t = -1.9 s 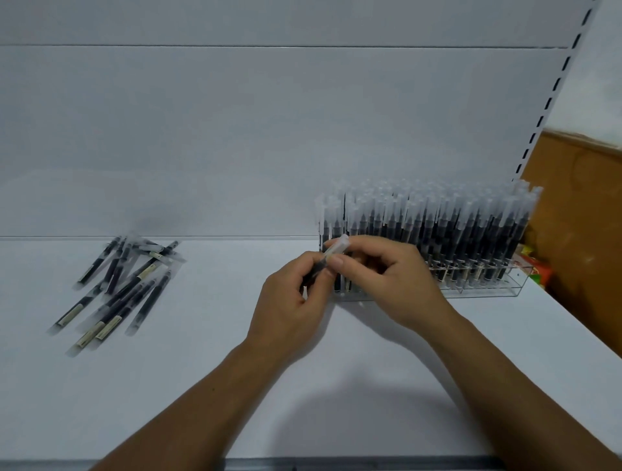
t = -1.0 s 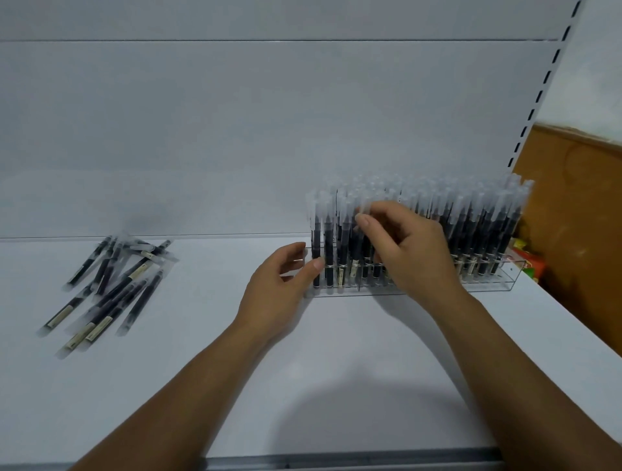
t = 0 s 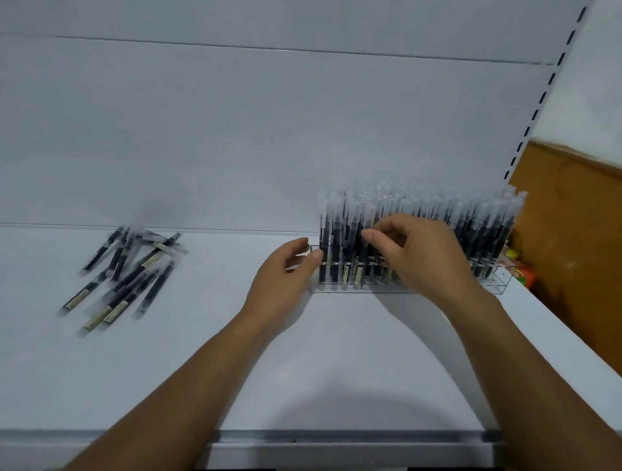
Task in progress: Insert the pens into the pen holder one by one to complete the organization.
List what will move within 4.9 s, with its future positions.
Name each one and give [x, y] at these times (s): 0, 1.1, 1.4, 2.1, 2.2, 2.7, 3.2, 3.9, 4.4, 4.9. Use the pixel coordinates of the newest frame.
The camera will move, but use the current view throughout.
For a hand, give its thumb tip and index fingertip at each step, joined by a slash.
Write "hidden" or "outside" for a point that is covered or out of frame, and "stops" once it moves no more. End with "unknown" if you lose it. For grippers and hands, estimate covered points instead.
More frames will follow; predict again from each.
black pen with clear cap: [155, 288] [176, 303] [182, 307] [219, 298] [221, 293] [267, 245] [405, 205] [378, 244] hidden hidden
black pen with clear cap: [127, 300] [148, 292] [153, 290] [178, 285] [183, 280] [243, 248] [352, 239] [360, 246] [358, 247] [422, 213]
black pen with clear cap: [110, 309] [131, 296] [137, 292] [182, 280] [189, 278] [225, 269] [332, 245] [333, 248] [331, 250] [342, 255]
left hand: [316, 250]/[310, 237] [154, 284]/[172, 266] [158, 285]/[157, 278] [170, 288]/[160, 293] [176, 281]/[171, 285] [238, 247]/[249, 251] [341, 246]/[346, 240] [346, 256]/[347, 247] [344, 252]/[346, 246] [360, 264]/[356, 258]
right hand: [365, 230]/[370, 236] [169, 305]/[156, 275] [174, 297]/[179, 300] [205, 296]/[216, 298] [209, 290]/[215, 289] [267, 266]/[269, 257] [394, 212]/[394, 213] [369, 249]/[382, 256] [358, 262]/[356, 262] [435, 196]/[438, 202]

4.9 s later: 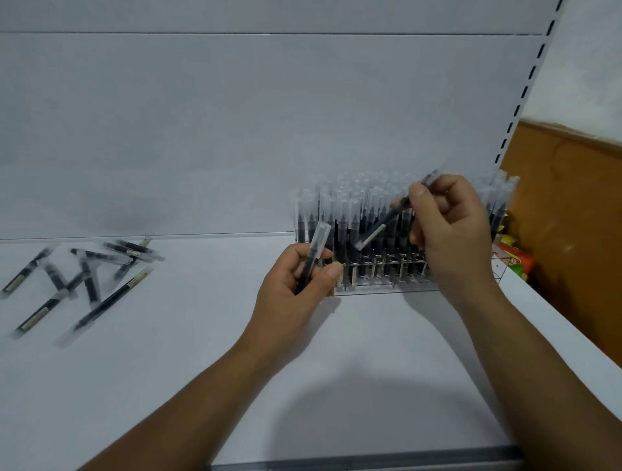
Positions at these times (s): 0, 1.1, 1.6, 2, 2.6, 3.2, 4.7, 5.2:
black pen with clear cap: [311, 260] [326, 260] [359, 231] [407, 211] [386, 243] hidden hidden hidden
left hand: [336, 267]/[333, 261] [333, 266]/[346, 264] [329, 262]/[328, 242] [307, 257]/[289, 237] [306, 259]/[290, 240] [178, 241]/[174, 225] [192, 277]/[198, 258] [177, 277]/[185, 277]
right hand: [416, 187]/[419, 194] [337, 256]/[335, 252] [381, 203]/[382, 206] [425, 182]/[429, 181] [381, 222]/[394, 226] [219, 303]/[223, 293] [194, 292]/[203, 301] [209, 283]/[217, 299]

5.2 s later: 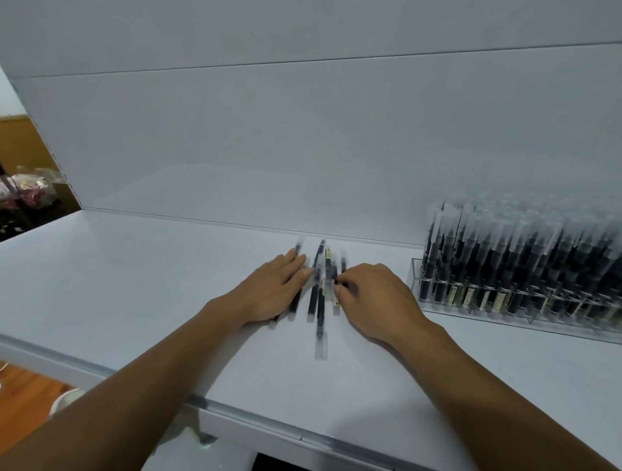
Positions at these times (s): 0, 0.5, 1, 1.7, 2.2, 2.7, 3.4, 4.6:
black pen with clear cap: [344, 272] [352, 285] [339, 280] [351, 249] [568, 265] [576, 249] hidden hidden
black pen with clear cap: [295, 299] [283, 297] [282, 298] [317, 248] [493, 286] [507, 289] [518, 293] [603, 249]
black pen with clear cap: [290, 272] [276, 272] [268, 288] [308, 252] [483, 283] [497, 291] [507, 299] [515, 301]
left hand: [309, 269]/[309, 270] [284, 277]/[288, 267] [294, 286]/[266, 283] [319, 243]/[323, 250] [493, 271]/[500, 268] [510, 291]/[513, 284] [521, 299]/[521, 289] [530, 309]/[533, 302]
right hand: [336, 280]/[339, 295] [341, 295]/[342, 297] [339, 286]/[338, 270] [344, 272]/[350, 267] [554, 273]/[553, 275] [565, 253]/[570, 254] [542, 294]/[534, 288] [610, 237]/[612, 237]

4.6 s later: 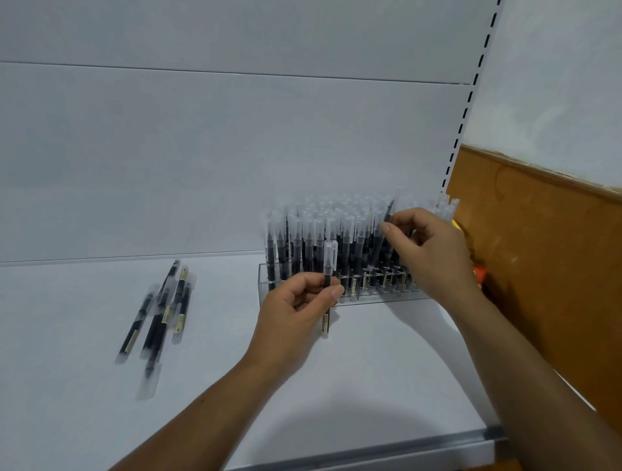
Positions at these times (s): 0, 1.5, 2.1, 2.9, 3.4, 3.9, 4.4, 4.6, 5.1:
black pen with clear cap: [328, 286] [419, 229] [380, 251] [381, 257] hidden hidden hidden hidden hidden
black pen with clear cap: [182, 313] [182, 313] [182, 313] [182, 313] [182, 313] [200, 302] [200, 289] [200, 288] [200, 264]
black pen with clear cap: [135, 327] [135, 327] [135, 327] [135, 327] [135, 327] [132, 308] [155, 302] [164, 301] [161, 278]
black pen with clear cap: [154, 330] [154, 330] [154, 330] [154, 330] [154, 330] [154, 330] [155, 325] [160, 321] [160, 293]
left hand: [340, 291]/[340, 284] [323, 307]/[320, 275] [318, 305]/[319, 277] [319, 305]/[322, 274] [128, 306]/[132, 295] [121, 318]/[125, 314] [174, 309]/[147, 315] [177, 308]/[152, 319] [170, 279]/[174, 294]
right hand: [383, 223]/[385, 223] [423, 220]/[422, 220] [376, 239]/[386, 242] [375, 254]/[387, 263] [177, 322]/[179, 311] [185, 327]/[194, 326] [200, 310]/[197, 300] [200, 312]/[198, 303] [196, 289]/[198, 286]

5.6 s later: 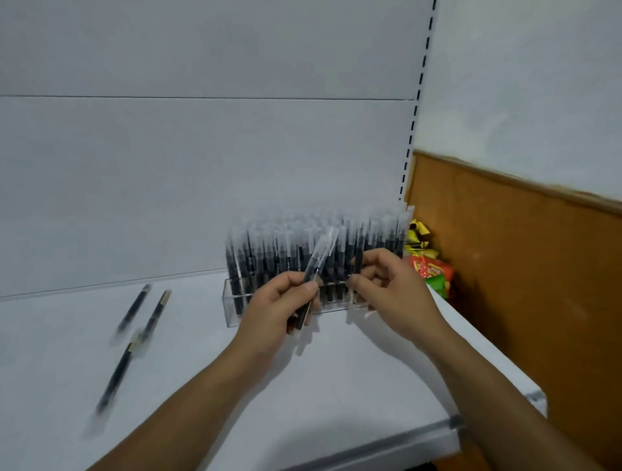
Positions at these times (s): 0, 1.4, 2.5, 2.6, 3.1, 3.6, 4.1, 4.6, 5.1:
black pen with clear cap: [313, 272] [327, 281] [325, 277] [325, 277] [326, 277] [326, 277] [332, 279] [383, 251] [379, 253]
black pen with clear cap: [315, 282] [333, 286] [391, 229] [388, 229] [378, 239] [365, 264] [364, 264] hidden hidden
left hand: [317, 284]/[320, 292] [334, 290]/[341, 286] [321, 279]/[339, 287] [322, 279]/[340, 287] [324, 280]/[341, 287] [325, 282]/[340, 288] [327, 284]/[342, 290] [332, 295]/[337, 274] [332, 316]/[329, 285]
right hand: [349, 275]/[354, 265] [347, 259]/[359, 264] [395, 217]/[395, 226] [389, 219]/[392, 226] [376, 226]/[382, 232] [360, 250]/[368, 256] [364, 255]/[368, 269] [391, 234]/[384, 245] [375, 237]/[385, 249]

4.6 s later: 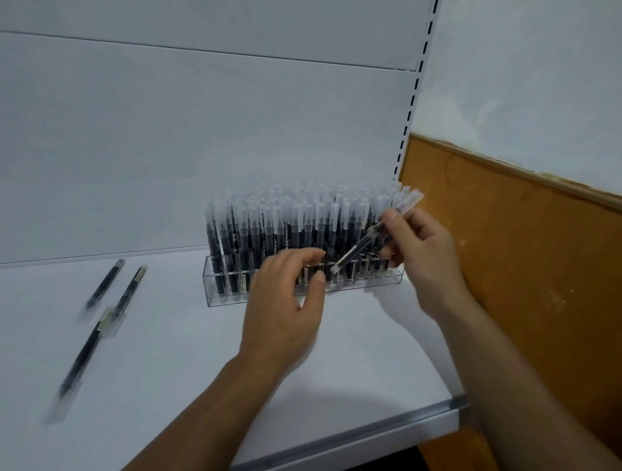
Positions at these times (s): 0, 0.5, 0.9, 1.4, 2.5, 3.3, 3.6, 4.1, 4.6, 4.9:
black pen with clear cap: [377, 231] [371, 234] [368, 241] [356, 245] hidden hidden hidden hidden hidden hidden
black pen with clear cap: [127, 294] [127, 294] [127, 294] [127, 294] [125, 287] [118, 288] [124, 291] [154, 282] [343, 271] [374, 264]
black pen with clear cap: [83, 358] [83, 358] [83, 358] [83, 358] [47, 336] [93, 290] [93, 303] [112, 276] [320, 273] [364, 260]
black pen with clear cap: [105, 285] [105, 285] [105, 285] [105, 285] [105, 285] [90, 296] [86, 310] [104, 273] [311, 267] [355, 257]
left hand: [321, 276]/[327, 254] [319, 297]/[318, 266] [319, 298]/[317, 265] [291, 277]/[295, 250] [46, 344]/[50, 324] [109, 290]/[84, 297] [94, 312]/[76, 315] [118, 283]/[115, 284] [322, 282]/[324, 267] [365, 266]/[369, 251]
right hand: [386, 213]/[378, 225] [369, 217]/[377, 230] [360, 227]/[376, 241] [349, 237]/[360, 253] [126, 311]/[119, 314] [109, 280]/[104, 274] [106, 259]/[107, 261] [136, 272]/[142, 276] [336, 264]/[342, 264] [370, 260]/[369, 255]

